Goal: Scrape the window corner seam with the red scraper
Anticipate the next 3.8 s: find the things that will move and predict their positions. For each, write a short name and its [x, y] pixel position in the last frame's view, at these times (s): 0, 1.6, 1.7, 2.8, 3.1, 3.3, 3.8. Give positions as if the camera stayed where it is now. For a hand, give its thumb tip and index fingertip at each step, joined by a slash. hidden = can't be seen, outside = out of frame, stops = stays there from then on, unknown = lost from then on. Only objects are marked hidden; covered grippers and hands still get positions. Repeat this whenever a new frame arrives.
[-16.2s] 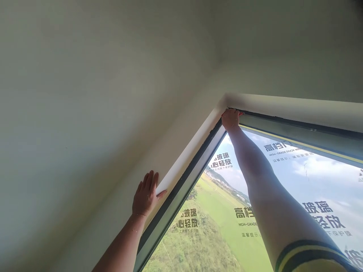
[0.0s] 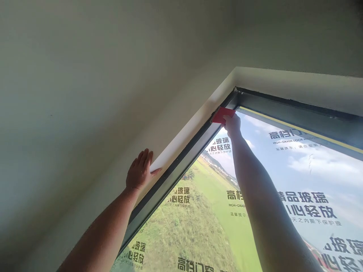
red scraper: [222, 116] [224, 115] [227, 113] [206, 139] [208, 154] [198, 153] [171, 181]
right hand: [223, 116]/[224, 114] [225, 116]/[226, 115] [227, 113]/[228, 112] [210, 144]/[209, 143] [212, 154]/[211, 154] [204, 154]/[203, 156] [174, 183]/[173, 186]

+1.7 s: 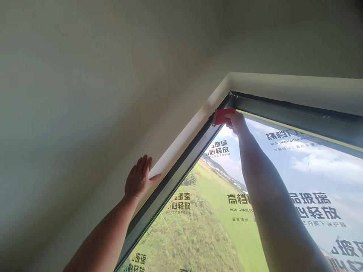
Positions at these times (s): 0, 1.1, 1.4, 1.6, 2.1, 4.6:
red scraper: [224, 116] [204, 143] [207, 158] [198, 157] [171, 187] [230, 102]
right hand: [224, 116]/[225, 115] [209, 147]/[207, 147] [211, 157]/[210, 157] [203, 158]/[203, 160] [174, 189]/[174, 192] [237, 103]/[233, 105]

